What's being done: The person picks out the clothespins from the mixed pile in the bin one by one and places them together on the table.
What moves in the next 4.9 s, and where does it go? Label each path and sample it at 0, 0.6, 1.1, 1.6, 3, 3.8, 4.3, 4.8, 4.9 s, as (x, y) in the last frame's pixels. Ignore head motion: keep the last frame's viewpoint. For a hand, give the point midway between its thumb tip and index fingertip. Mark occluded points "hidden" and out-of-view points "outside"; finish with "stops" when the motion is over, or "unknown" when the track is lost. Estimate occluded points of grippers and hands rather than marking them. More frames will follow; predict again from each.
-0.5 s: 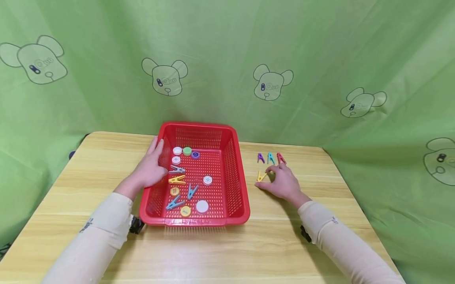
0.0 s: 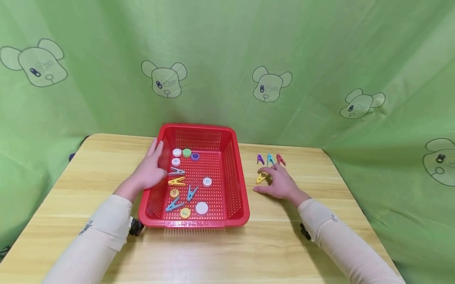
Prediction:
right hand: (267, 179) (278, 184) (276, 185) (274, 182) (267, 168) (241, 162) (223, 166) (209, 171) (207, 173)

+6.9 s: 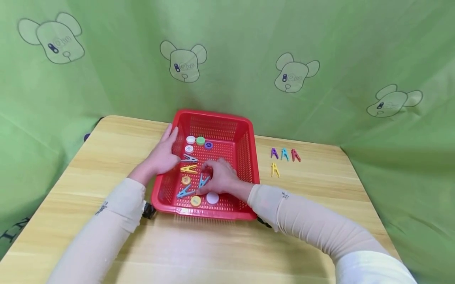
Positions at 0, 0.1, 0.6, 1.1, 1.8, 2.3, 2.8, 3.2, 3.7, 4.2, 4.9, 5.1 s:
light blue clothespin: (203, 182) (203, 182) (204, 182) (204, 182) (204, 179) (206, 174) (210, 170) (214, 165) (221, 161) (228, 159) (237, 158) (240, 157)
right hand: (211, 180) (211, 181) (212, 182) (212, 183) (212, 181) (214, 175) (218, 171) (222, 165) (230, 161) (237, 160) (246, 157) (249, 158)

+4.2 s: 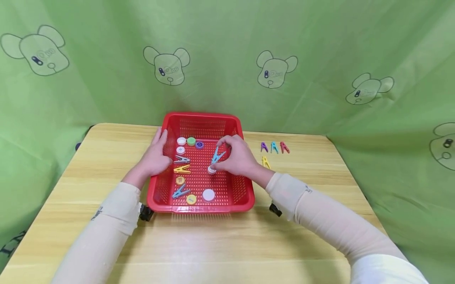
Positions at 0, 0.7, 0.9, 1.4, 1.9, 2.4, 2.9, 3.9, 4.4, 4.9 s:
light blue clothespin: (217, 156) (226, 154) (228, 153) (240, 154) (251, 154) (263, 159) (275, 163) (282, 163) stops
right hand: (226, 156) (234, 153) (237, 153) (249, 153) (260, 155) (272, 159) (284, 163) (293, 164) stops

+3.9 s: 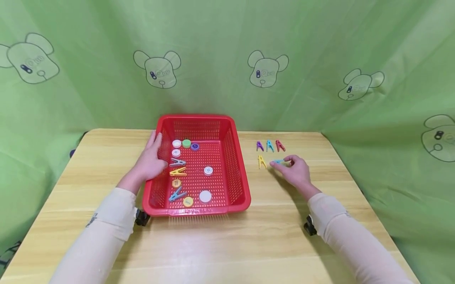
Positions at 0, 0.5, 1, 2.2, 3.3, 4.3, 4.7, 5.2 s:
right hand: (288, 162) (287, 162) (286, 162) (288, 169) (286, 169) (263, 156) (248, 158) (222, 166)

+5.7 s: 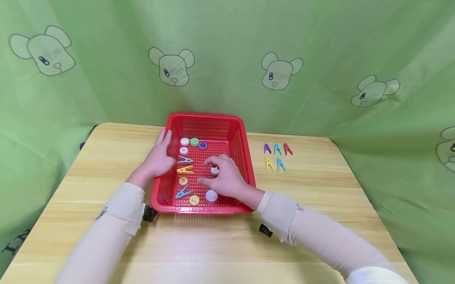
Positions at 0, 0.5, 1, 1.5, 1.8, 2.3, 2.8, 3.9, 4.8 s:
light blue clothespin: (183, 192) (183, 192) (183, 192) (183, 192) (183, 192) (182, 193) (182, 193) (185, 183) (198, 166)
right hand: (212, 172) (203, 176) (201, 183) (202, 185) (202, 186) (201, 191) (201, 192) (202, 182) (215, 167)

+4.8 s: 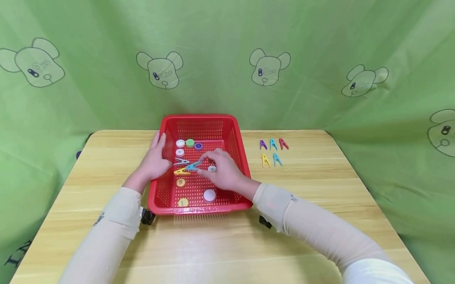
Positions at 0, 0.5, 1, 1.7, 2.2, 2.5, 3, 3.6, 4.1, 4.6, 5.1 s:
light blue clothespin: (193, 166) (200, 157) (211, 149) (229, 143) (246, 141) (255, 142) (271, 143) (279, 146) (287, 150) (289, 154) (291, 156)
right hand: (210, 166) (217, 158) (229, 151) (246, 146) (262, 145) (271, 146) (286, 148) (294, 151) (300, 153) (302, 156) (304, 158)

